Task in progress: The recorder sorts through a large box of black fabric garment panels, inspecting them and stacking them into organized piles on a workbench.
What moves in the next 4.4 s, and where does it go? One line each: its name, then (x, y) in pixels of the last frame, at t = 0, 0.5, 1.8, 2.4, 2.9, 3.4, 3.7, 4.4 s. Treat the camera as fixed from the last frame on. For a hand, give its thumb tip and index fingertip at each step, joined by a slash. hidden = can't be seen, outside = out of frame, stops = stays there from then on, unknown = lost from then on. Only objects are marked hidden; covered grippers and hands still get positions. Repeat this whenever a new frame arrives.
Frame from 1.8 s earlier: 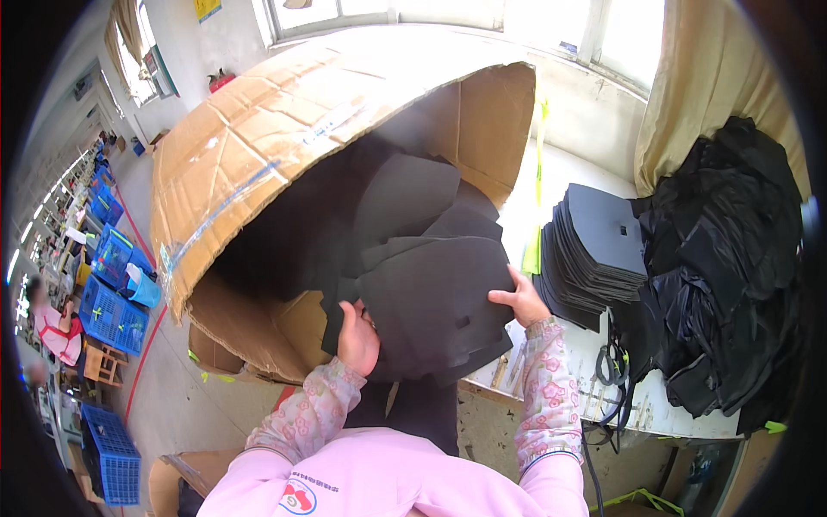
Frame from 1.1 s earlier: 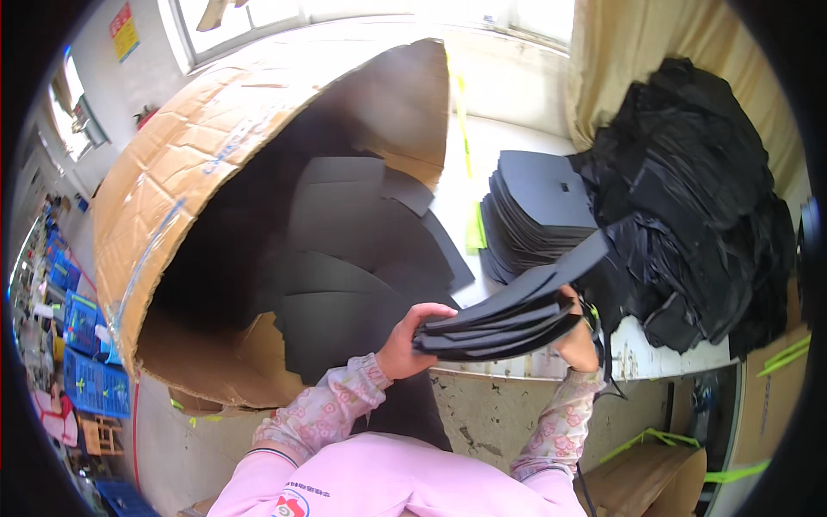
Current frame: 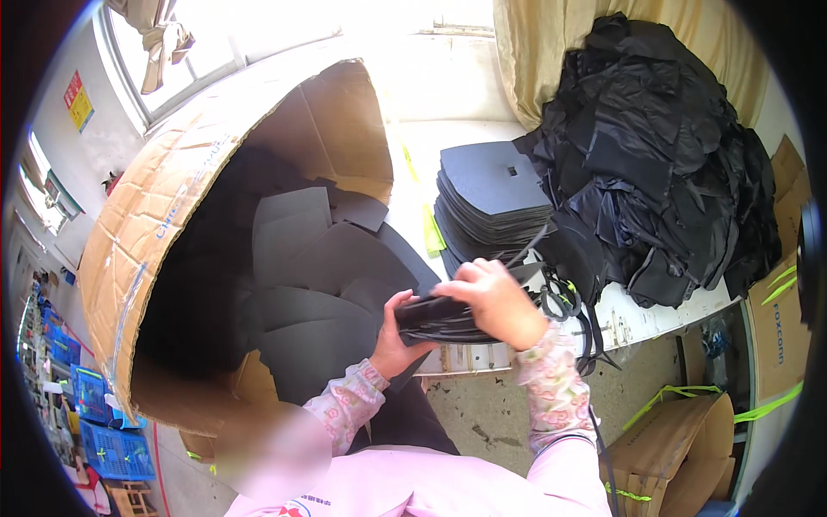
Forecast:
bundle of black panels: (452, 318) (469, 304) (462, 318) (462, 324) (482, 195) (483, 167) stops
bundle of black panels: hidden hidden hidden hidden hidden (333, 348) (337, 353) (344, 318)
left hand: (440, 345)/(411, 295) (432, 343)/(414, 307) (429, 360)/(404, 312) (427, 349)/(414, 313) (355, 290)/(321, 241) (296, 388)/(278, 378) (312, 378)/(281, 364) (290, 381)/(279, 377)
right hand: (467, 301)/(447, 293) (538, 262)/(534, 233) (521, 300)/(517, 287) (526, 348)/(540, 287) (548, 256)/(577, 226) (523, 228)/(500, 200) (371, 347)/(378, 297) (400, 288)/(395, 260)

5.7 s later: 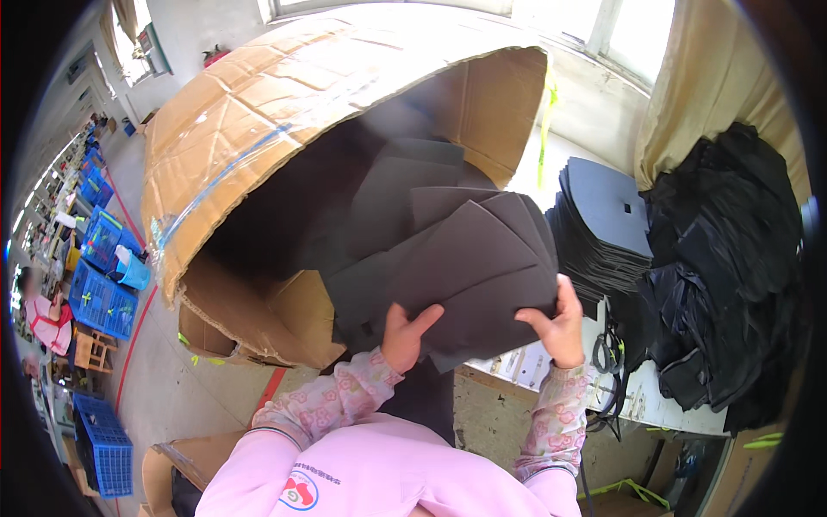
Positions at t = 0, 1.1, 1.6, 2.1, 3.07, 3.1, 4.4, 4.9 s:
bundle of black panels: (473, 274) (556, 338) (558, 346) (589, 348) (571, 329) (577, 317) (617, 208) hidden
tall stack of black panels: (594, 246) (594, 246) (594, 246) (594, 246) (594, 246) (594, 246) (597, 238) (594, 192)
left hand: (442, 314)/(427, 280) (514, 333)/(523, 313) (515, 344)/(524, 338) (486, 335)/(486, 322) (344, 334)/(331, 319) (346, 334)/(332, 319) stops
right hand: (522, 314)/(540, 280) (583, 354)/(622, 315) (578, 359)/(606, 316) (606, 359)/(628, 353) (599, 349)/(614, 323) (604, 342)/(621, 315) (581, 297)/(577, 305) (569, 249)/(582, 251)

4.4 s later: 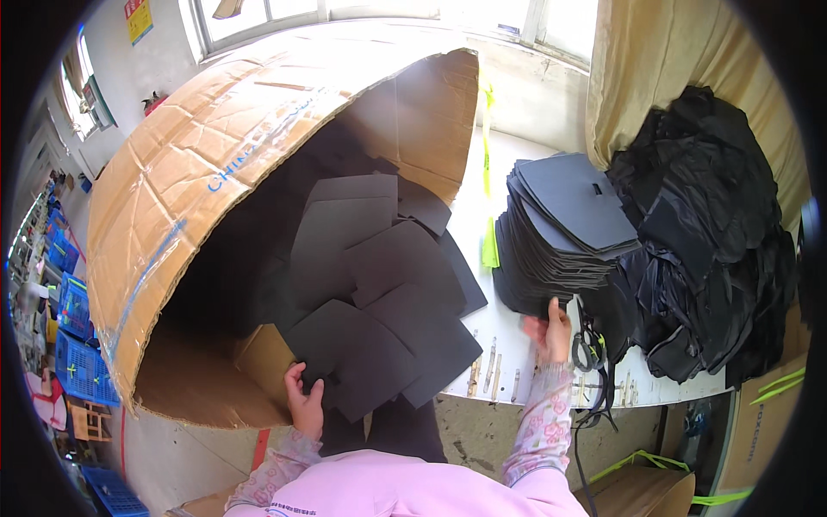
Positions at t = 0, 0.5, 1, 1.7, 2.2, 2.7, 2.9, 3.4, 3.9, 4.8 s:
tall stack of black panels: (558, 239) (549, 189) (550, 177) stops
bundle of black panels: (401, 339) (401, 339) (401, 339) (386, 354) (411, 364) (423, 303) (440, 300) (489, 301) (502, 307) (496, 342)
few black panels: (346, 226) (346, 226) (346, 226) (346, 226) (346, 226) (346, 226) (355, 252) (433, 255) (505, 304) hidden
left hand: (322, 385)/(305, 367) (318, 387)/(303, 369) (320, 379)/(303, 362) (340, 377)/(321, 358) (345, 372)/(329, 353) (362, 327)/(343, 310) (335, 267)/(306, 248) (407, 293)/(402, 281) (487, 360)/(492, 332) (465, 354)/(472, 298)
right hand: (551, 301)/(548, 308) (531, 251)/(545, 250) (532, 260)/(542, 256) (425, 345)/(436, 329) (459, 345)/(461, 324) (458, 292)/(457, 280) (474, 297)/(476, 283) (508, 320)/(516, 311) (503, 338)/(508, 326) (520, 369)/(545, 325)

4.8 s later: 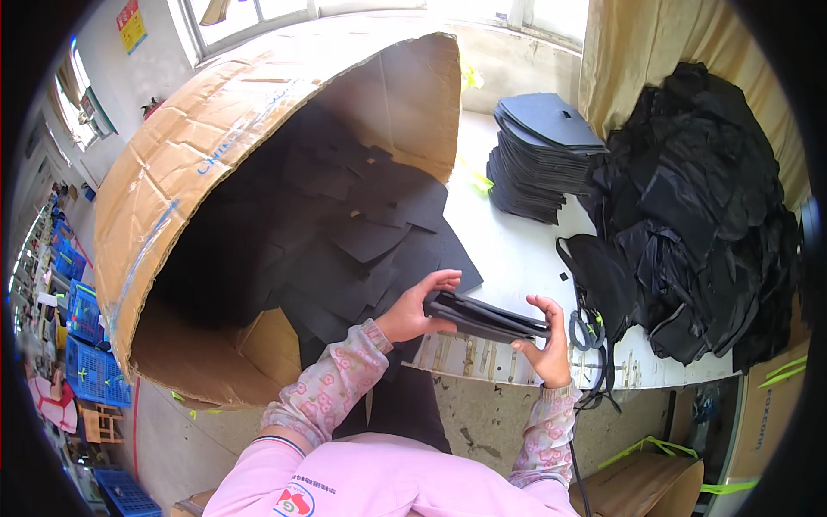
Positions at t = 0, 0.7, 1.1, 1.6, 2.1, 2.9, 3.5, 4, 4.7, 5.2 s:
bundle of black panels: (486, 318) (555, 257) (531, 275) stops
bundle of black panels: hidden hidden (381, 209) (381, 209) (398, 154) (360, 228) (350, 230) (328, 270) (321, 286) (348, 292)
left hand: (456, 331)/(461, 275) (388, 282)/(377, 267) (312, 322)/(302, 313) (305, 343)/(291, 334) (313, 336)/(299, 324) (319, 334)/(307, 323) (313, 324)/(316, 321) (296, 325)/(314, 322) (314, 316)/(310, 309) (338, 329)/(302, 305)
right hand: (513, 346)/(537, 301) (593, 296)/(597, 284) (580, 297)/(600, 297) (428, 232)/(421, 193) (454, 146)/(447, 133) (390, 205)/(396, 187) (406, 186)/(401, 171) (398, 230)/(386, 222) (358, 252)/(369, 227) (408, 278)/(398, 241)

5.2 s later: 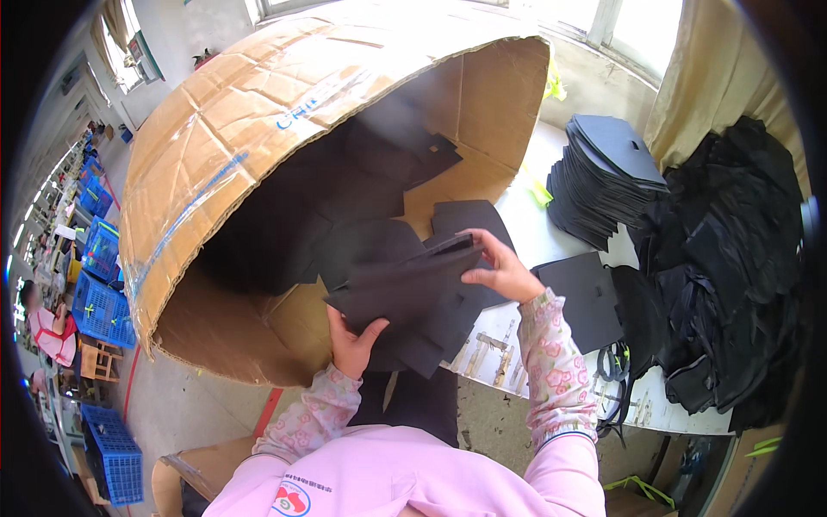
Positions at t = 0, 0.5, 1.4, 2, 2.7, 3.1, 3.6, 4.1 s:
bundle of black panels: (403, 284) (415, 297) (582, 318) stops
bundle of black panels: hidden hidden (393, 294) (405, 297) (395, 290) (396, 279) (435, 294) (424, 310)
left hand: (381, 319)/(347, 287) (386, 322)/(362, 293) (341, 303)/(322, 295) (358, 291)/(330, 284) (365, 286)/(334, 280) (374, 296)/(350, 275) (364, 322)/(353, 301) (391, 370)/(398, 370)
right hand: (463, 279)/(459, 240) (463, 300)/(467, 263) (520, 315)/(526, 294) (474, 294)/(500, 262) (432, 303)/(441, 279) (441, 311)/(447, 276) (499, 292)/(494, 263) (470, 284)/(461, 268)

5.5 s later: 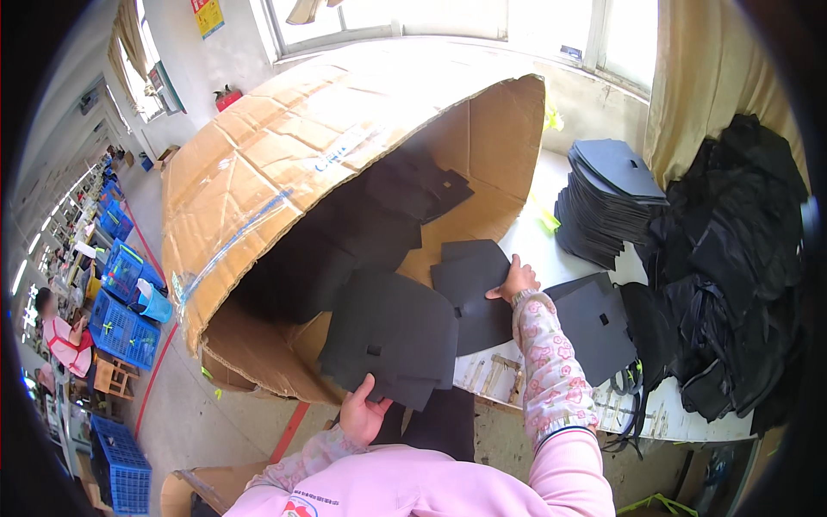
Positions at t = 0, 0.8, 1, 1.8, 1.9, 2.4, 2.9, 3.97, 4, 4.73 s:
bundle of black panels: (390, 336) (458, 348) (440, 356) (494, 328) (493, 323) (503, 302) (599, 329) stops
few black panels: (474, 292) (464, 332) hidden hidden hidden hidden hidden hidden hidden hidden
loose heap of black panels: (349, 239) (349, 239) (349, 239) (349, 239) (349, 239) (349, 239) (349, 239) (362, 251) (360, 249) (376, 296)
left hand: (370, 379)/(373, 368) (408, 365)/(424, 362) (399, 357)/(419, 355) (451, 365)/(434, 307) (458, 358)/(438, 305) (447, 318)/(444, 293) (379, 324)/(376, 320) (391, 391)/(386, 379) (392, 392)/(386, 380) (392, 383)/(387, 373)
right hand: (493, 299)/(521, 259) (516, 326)/(499, 329) (502, 346)/(489, 335) (519, 349)/(550, 300) (515, 348)/(549, 296) (541, 328)/(559, 297) (572, 346)/(588, 325) (300, 208)/(307, 171) (296, 207)/(306, 170) (342, 273)/(344, 245)

